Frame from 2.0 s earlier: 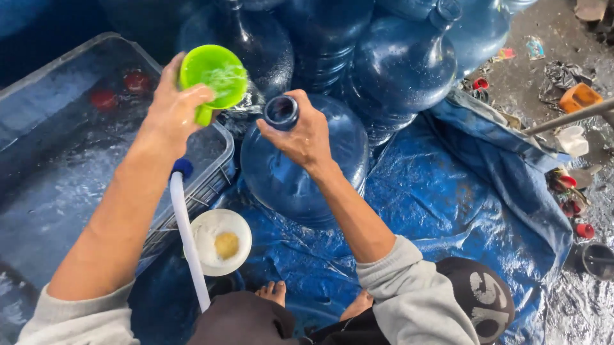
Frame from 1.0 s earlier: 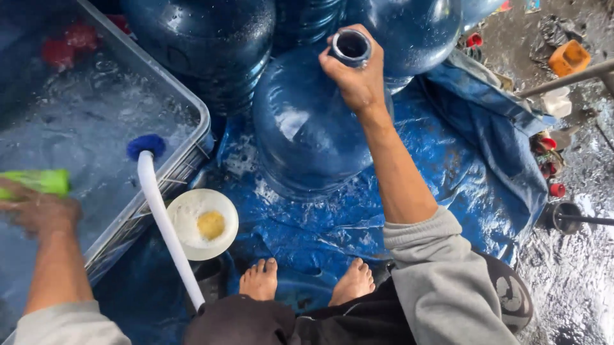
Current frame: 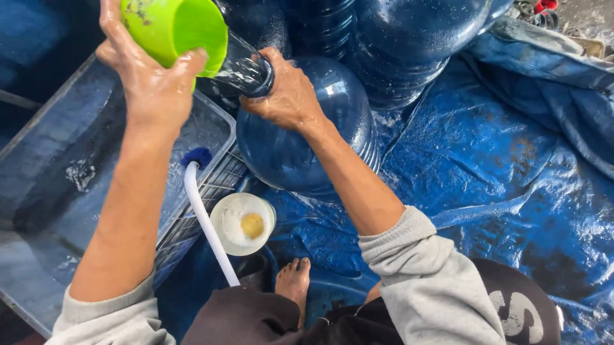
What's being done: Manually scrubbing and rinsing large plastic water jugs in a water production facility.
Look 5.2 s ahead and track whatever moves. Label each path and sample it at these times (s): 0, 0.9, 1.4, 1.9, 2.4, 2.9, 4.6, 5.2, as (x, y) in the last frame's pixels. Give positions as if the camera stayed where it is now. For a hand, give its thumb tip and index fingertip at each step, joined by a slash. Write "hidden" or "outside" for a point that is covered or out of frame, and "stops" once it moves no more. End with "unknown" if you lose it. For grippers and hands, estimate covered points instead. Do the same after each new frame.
green plastic mug: (178, 34) (144, 189) stops
large blue water jug: (307, 125) (317, 129) (325, 139) (353, 150) (371, 144) (381, 144) (339, 142) (341, 141)
long white brush with blue head: (204, 218) (204, 218) (165, 208) (107, 201) (171, 160) (176, 170) (328, 44) (349, 123)
left hand: (188, 61)/outside (149, 205)/(90, 209) (195, 276)/(179, 270) (102, 301)/(95, 279) outside/(54, 300) (79, 325)/(64, 280) unknown
right hand: (244, 104)/(252, 64) (310, 105)/(308, 78) (309, 124)/(313, 92) (353, 113)/(328, 94) (395, 75)/(348, 100) (274, 51)/(284, 91) (303, 56)/(317, 72) (310, 52)/(318, 67)

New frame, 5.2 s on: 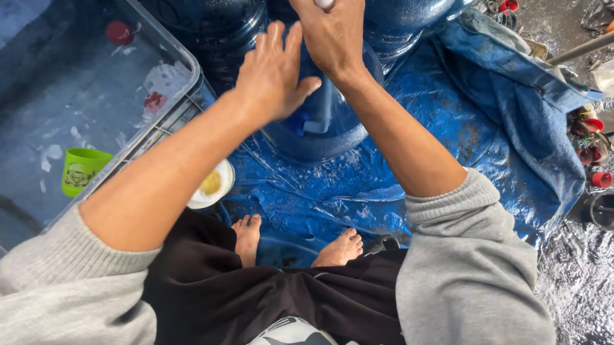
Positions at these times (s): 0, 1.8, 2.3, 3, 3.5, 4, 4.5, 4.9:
long white brush with blue head: (325, 91) hidden hidden (312, 77) (312, 79) (312, 81) (304, 40) (297, 6)
left hand: (311, 83)/(298, 27) (300, 96)/(287, 46) (298, 96)/(285, 47) (295, 95)/(280, 45) (298, 98)/(281, 48) (294, 98)/(276, 48) (298, 96)/(279, 47) (296, 97)/(274, 51)

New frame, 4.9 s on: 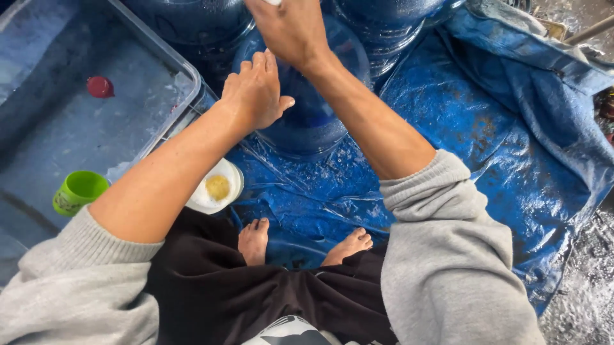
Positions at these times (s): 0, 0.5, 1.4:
long white brush with blue head: (274, 3) (308, 81) hidden

